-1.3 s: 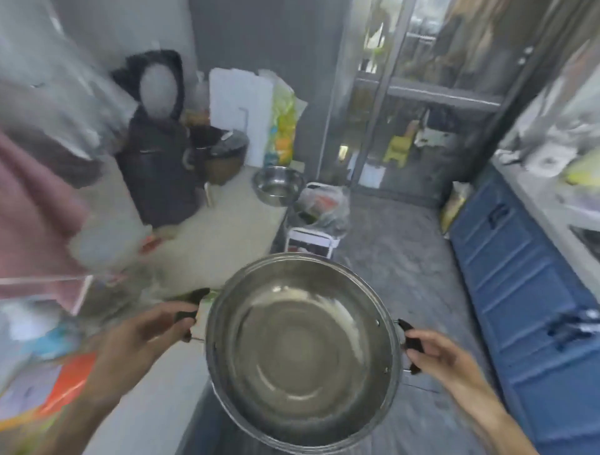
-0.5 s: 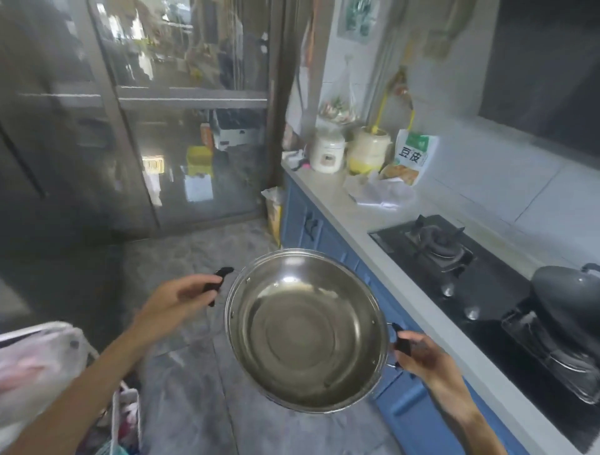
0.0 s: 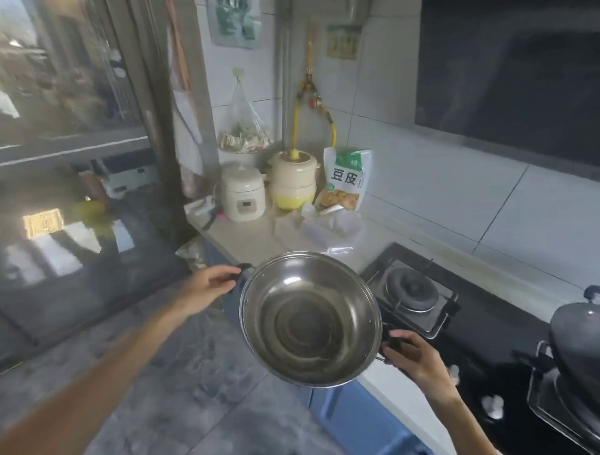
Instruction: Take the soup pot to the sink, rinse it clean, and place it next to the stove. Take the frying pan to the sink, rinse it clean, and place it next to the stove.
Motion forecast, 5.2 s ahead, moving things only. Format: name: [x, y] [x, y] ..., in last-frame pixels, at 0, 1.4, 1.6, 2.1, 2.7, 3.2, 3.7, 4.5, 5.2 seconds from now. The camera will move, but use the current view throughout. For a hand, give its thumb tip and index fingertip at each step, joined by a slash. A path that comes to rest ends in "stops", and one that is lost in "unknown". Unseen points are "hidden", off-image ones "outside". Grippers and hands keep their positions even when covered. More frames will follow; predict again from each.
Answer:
stainless steel soup pot with black handles: [310, 319] [306, 234] [306, 234] hidden hidden hidden hidden hidden hidden
left hand: [231, 287]/[238, 276] [327, 129]/[325, 126] [392, 142]/[389, 139] unknown
right hand: [383, 354]/[387, 339] [400, 181]/[432, 170] [514, 259]/outside unknown

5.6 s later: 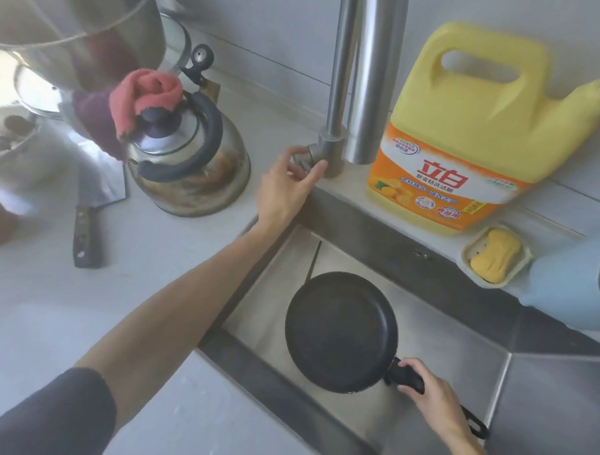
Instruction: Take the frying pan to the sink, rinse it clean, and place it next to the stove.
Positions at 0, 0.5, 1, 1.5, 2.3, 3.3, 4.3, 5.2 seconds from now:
black frying pan: [341, 331] [341, 331] [339, 324] [347, 321] [337, 319] [340, 314] [333, 315] [344, 275]
left hand: [325, 161]/[314, 163] [300, 205]/[292, 191] [293, 301]/[306, 270] [280, 308]/[297, 292] [273, 291]/[291, 277] [273, 301]/[286, 281] [272, 287]/[286, 277] [271, 270]/[283, 249]
right hand: [400, 395]/[401, 373] [397, 392]/[400, 372] [393, 390]/[396, 369] [436, 377]/[431, 350] [419, 390]/[417, 363] [430, 370]/[423, 345] [416, 376]/[411, 353] [410, 347]/[419, 324]

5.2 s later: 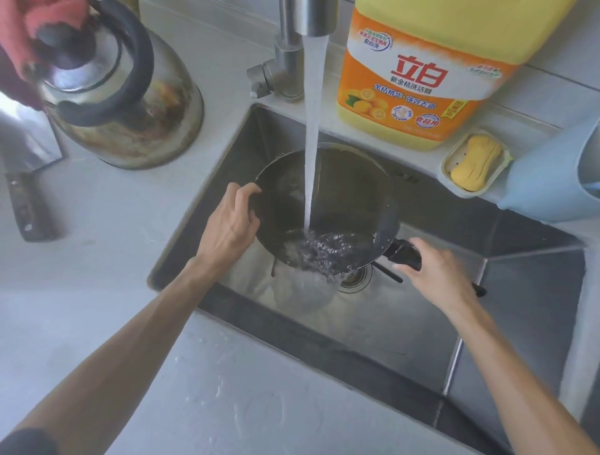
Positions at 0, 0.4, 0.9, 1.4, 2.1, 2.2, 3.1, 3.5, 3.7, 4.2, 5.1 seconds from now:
black frying pan: [324, 208] [329, 228] [332, 238] [327, 219] [321, 220] [324, 211] [320, 208] [309, 220] [316, 213] [322, 223] [313, 251]
left hand: [247, 214]/[256, 189] [264, 215]/[263, 189] [283, 241]/[286, 189] [277, 236]/[279, 163] [263, 271]/[252, 182] [265, 262]/[256, 167] [261, 257]/[248, 166] [245, 248]/[244, 152] [260, 268]/[247, 173] [253, 272]/[251, 167] [256, 233]/[253, 225]
right hand: [395, 267]/[403, 244] [411, 270]/[422, 255] [423, 270]/[424, 245] [406, 276]/[410, 246] [416, 252]/[410, 217] [416, 255]/[414, 222] [405, 261]/[408, 233] [393, 270]/[393, 236] [409, 255]/[406, 224] [403, 284]/[408, 254] [380, 288]/[381, 261]

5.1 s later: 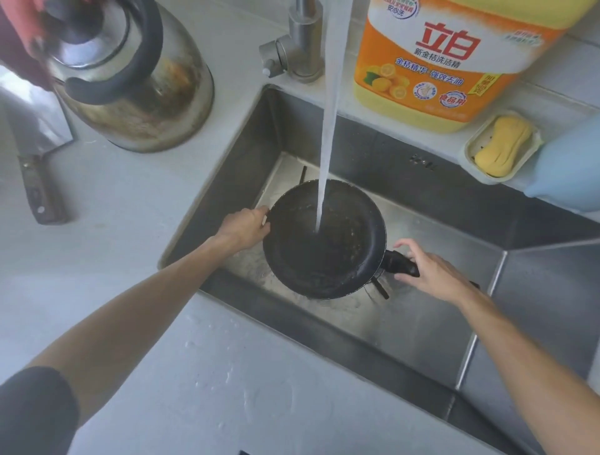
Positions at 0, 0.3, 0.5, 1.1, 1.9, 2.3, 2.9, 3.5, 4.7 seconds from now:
black frying pan: [324, 239] [321, 245] [320, 245] [321, 246] [321, 245] [340, 220] [462, 186] outside hidden
left hand: [266, 221]/[263, 212] [269, 227]/[272, 212] [270, 230]/[275, 211] [269, 81]/[268, 62] [270, 237]/[281, 223] [276, 217]/[289, 191] [295, 179]/[315, 160] [440, 160]/[500, 95] unknown
right hand: [394, 278]/[394, 251] [391, 277]/[387, 256] [391, 276]/[387, 254] [390, 277]/[385, 255] [390, 275]/[386, 254] [421, 267]/[421, 242] outside outside unknown

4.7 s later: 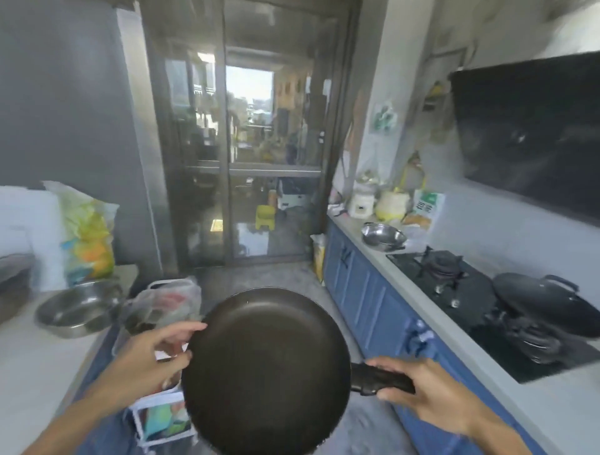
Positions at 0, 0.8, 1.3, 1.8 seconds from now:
black frying pan: [266, 373] [544, 336] outside outside
left hand: [186, 363]/[210, 335] [497, 300]/[517, 297] [568, 362]/[587, 365] [572, 387]/[576, 387]
right hand: [373, 390]/[359, 362] outside outside outside

